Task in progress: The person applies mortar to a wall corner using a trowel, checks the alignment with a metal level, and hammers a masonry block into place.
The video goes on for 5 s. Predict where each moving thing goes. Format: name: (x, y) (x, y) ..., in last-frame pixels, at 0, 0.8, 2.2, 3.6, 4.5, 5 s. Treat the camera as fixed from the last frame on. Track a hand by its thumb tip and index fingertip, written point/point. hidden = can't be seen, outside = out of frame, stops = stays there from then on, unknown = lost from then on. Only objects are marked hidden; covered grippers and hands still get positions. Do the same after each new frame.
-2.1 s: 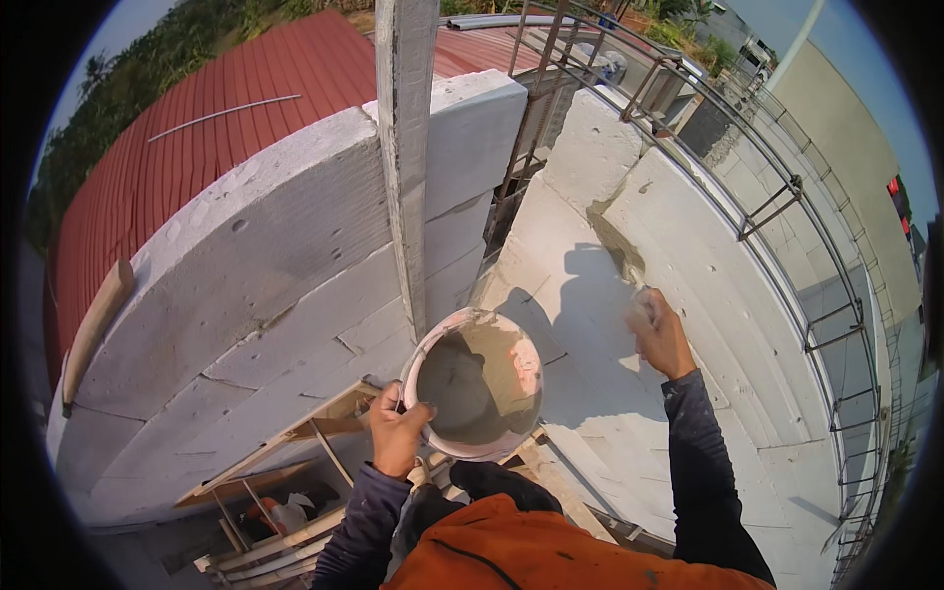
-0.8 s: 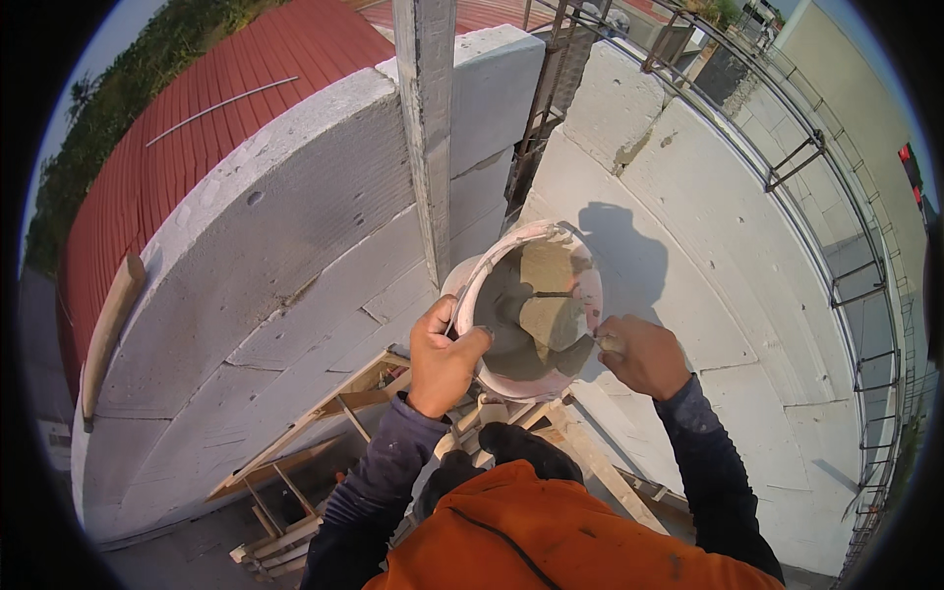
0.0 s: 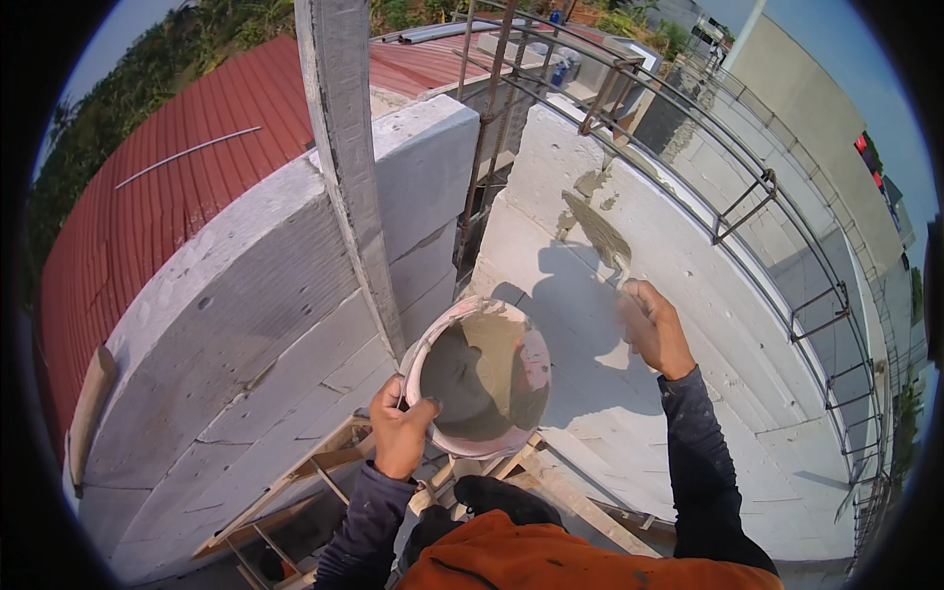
pink mortar bucket: (478, 378) (484, 414) (435, 430) (417, 435) (475, 369) (456, 405)
wooden-handled trowel: (611, 254) (589, 412) (558, 329) (606, 274) (557, 362) (612, 273)
left hand: (430, 407)/(425, 400) (419, 427)/(420, 406) (384, 457)/(376, 449) (368, 466)/(362, 457) (427, 396)/(420, 391) (412, 434)/(405, 427)
right hand: (622, 302)/(622, 298) (604, 443)/(604, 418) (566, 387)/(569, 371) (602, 325)/(606, 317) (576, 396)/(583, 378) (610, 324)/(609, 315)

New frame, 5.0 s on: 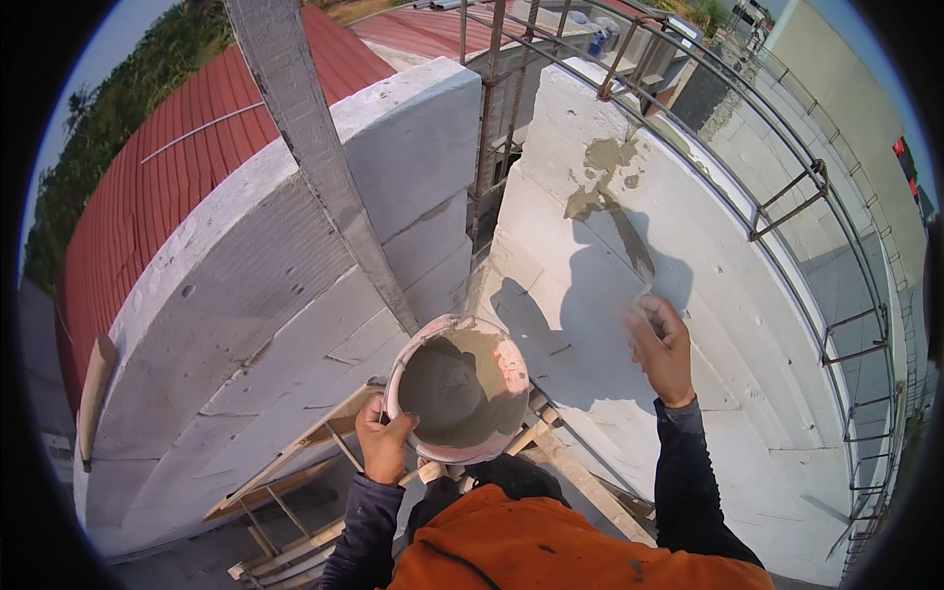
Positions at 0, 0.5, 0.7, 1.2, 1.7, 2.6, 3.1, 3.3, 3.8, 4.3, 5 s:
pink mortar bucket: (459, 389) (430, 420) (430, 421) (429, 426) (425, 433) (379, 493) (381, 493) (386, 488) (392, 463) (366, 487) (330, 518)
wooden-handled trowel: (637, 258) (638, 248) (607, 247) (600, 212) (493, 270) (430, 267) (435, 256) (441, 239) (423, 457) (390, 485) (347, 514)
long metal level: (317, 155) (317, 155) (317, 155) (317, 155) (317, 155) (317, 155) (317, 155) (317, 155) (317, 155) (317, 155) (330, 224)
left hand: (411, 417)/(404, 409) (391, 446)/(385, 440) (390, 448)/(385, 440) (384, 457)/(378, 451) (378, 466)/(371, 457) (344, 529)/(338, 523) (345, 531)/(338, 526) (353, 525)/(344, 521) (365, 504)/(357, 497) (342, 523)/(334, 519) (313, 552)/(307, 545)
right hand: (630, 316)/(630, 304) (633, 300)/(632, 290) (613, 290)/(613, 284) (599, 272)/(599, 267) (508, 305)/(505, 305) (439, 283)/(436, 301) (459, 266)/(467, 270) (462, 248)/(471, 252) (452, 455)/(458, 443) (359, 341)/(378, 282) (340, 152)/(365, 117)

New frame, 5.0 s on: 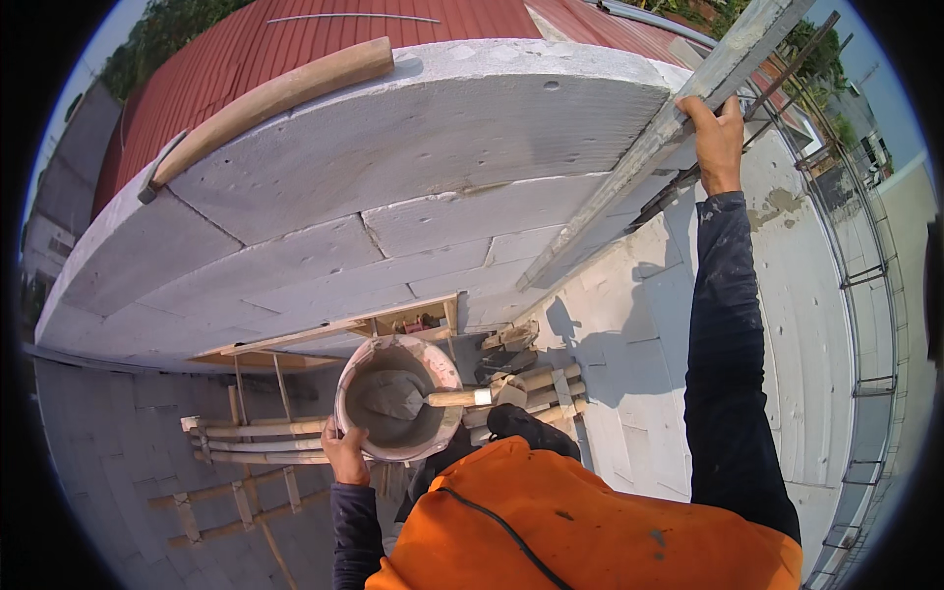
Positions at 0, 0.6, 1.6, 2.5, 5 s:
pink mortar bucket: (400, 397) (382, 391) (361, 403) (357, 404) (411, 403)
wooden-handled trowel: (425, 398) (408, 390) (384, 403) (383, 405) (437, 401)
left hand: (359, 428)/(353, 418) (345, 423)/(338, 413) (325, 437)/(320, 427) (321, 434)/(317, 426) (371, 436)/(366, 428)

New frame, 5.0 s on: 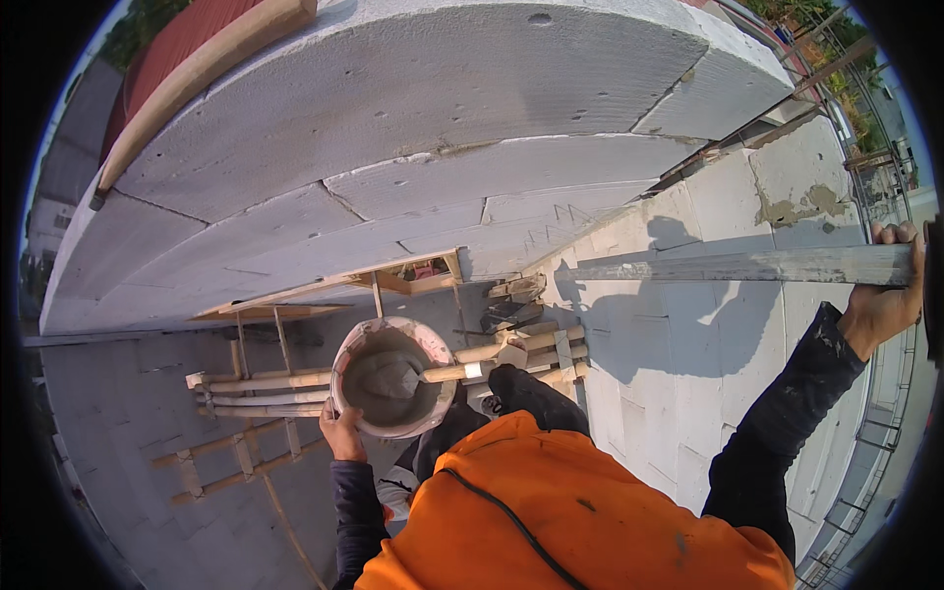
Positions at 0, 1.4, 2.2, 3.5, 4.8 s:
pink mortar bucket: (394, 376) (443, 373) (440, 375) (427, 383) (418, 369)
wooden-handled trowel: (420, 376) (469, 362) (466, 366) (454, 372) (448, 356)
long metal level: hidden (566, 289) hidden hidden (521, 273)
left hand: (352, 410)/(348, 401) (408, 399)/(404, 390) (402, 396)/(395, 382) (386, 403)/(382, 396) (377, 397)/(371, 392)

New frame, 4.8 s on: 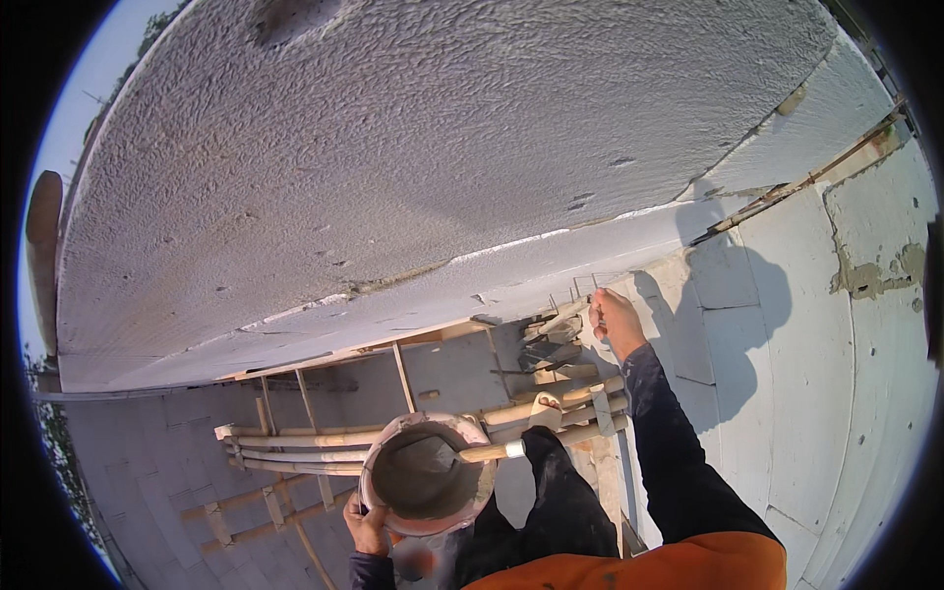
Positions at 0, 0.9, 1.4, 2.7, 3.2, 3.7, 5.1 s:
pink mortar bucket: (428, 472) (424, 477) (430, 490) (427, 482) (442, 485) (434, 471) (450, 457)
wooden-handled trowel: (460, 456) (460, 457) (463, 470) (459, 463) (470, 470) (461, 454) (476, 444)
bunch of metal nails: (596, 286) (574, 290) (581, 289) (587, 352) (553, 305) (565, 294) (554, 304)
left hand: (383, 502)/(376, 498) (378, 515)/(374, 497) (385, 520)/(381, 507) (387, 515)/(383, 501) (414, 509)/(410, 499) (403, 506)/(399, 498) (419, 483)/(417, 474)
right hand: (600, 291)/(597, 310) (584, 287)/(573, 299) (583, 285)/(579, 297) (585, 334)/(581, 338) (556, 299)/(560, 300) (566, 298)/(564, 301) (556, 303)/(559, 308)

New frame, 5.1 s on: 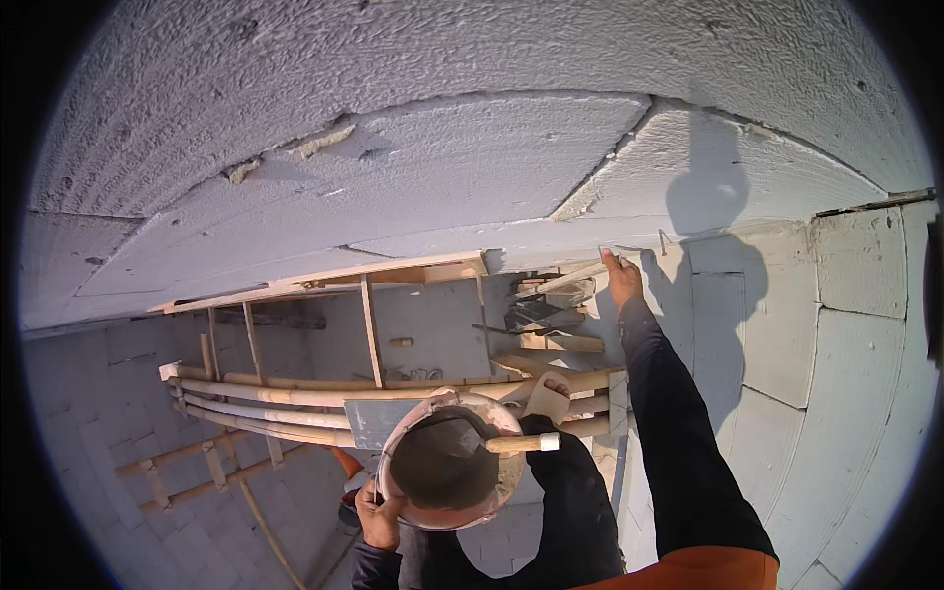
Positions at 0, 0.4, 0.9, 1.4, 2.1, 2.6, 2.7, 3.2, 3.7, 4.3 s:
pink mortar bucket: (450, 460) (448, 458) (456, 467) (460, 479) (455, 480) (468, 469) (470, 465) (477, 455) (492, 458) (503, 439)
wooden-handled trowel: (490, 444) (490, 446) (500, 452) (506, 464) (503, 462) (528, 449) (533, 442) (540, 413) (560, 422) (555, 412)
bunch of metal nails: (606, 255) (612, 268) (647, 306) (639, 243) (652, 253) (667, 289) (661, 289) (662, 294) (682, 300) (663, 421)
left hand: (402, 497)/(399, 484) (401, 492)/(399, 483) (400, 499)/(398, 489) (401, 509)/(401, 497) (388, 514)/(386, 503) (394, 509)/(387, 494) (389, 508)/(383, 495) (399, 494)/(394, 480) (400, 496)/(390, 482) (420, 484)/(408, 478)
right hand: (606, 255)/(605, 262) (605, 267)/(607, 274) (662, 284)/(652, 299) (642, 235)/(634, 260) (645, 243)/(637, 253) (668, 284)/(658, 289) (663, 284)/(650, 291) (665, 294)/(657, 292) (674, 296)/(663, 290) (656, 416)/(646, 417)

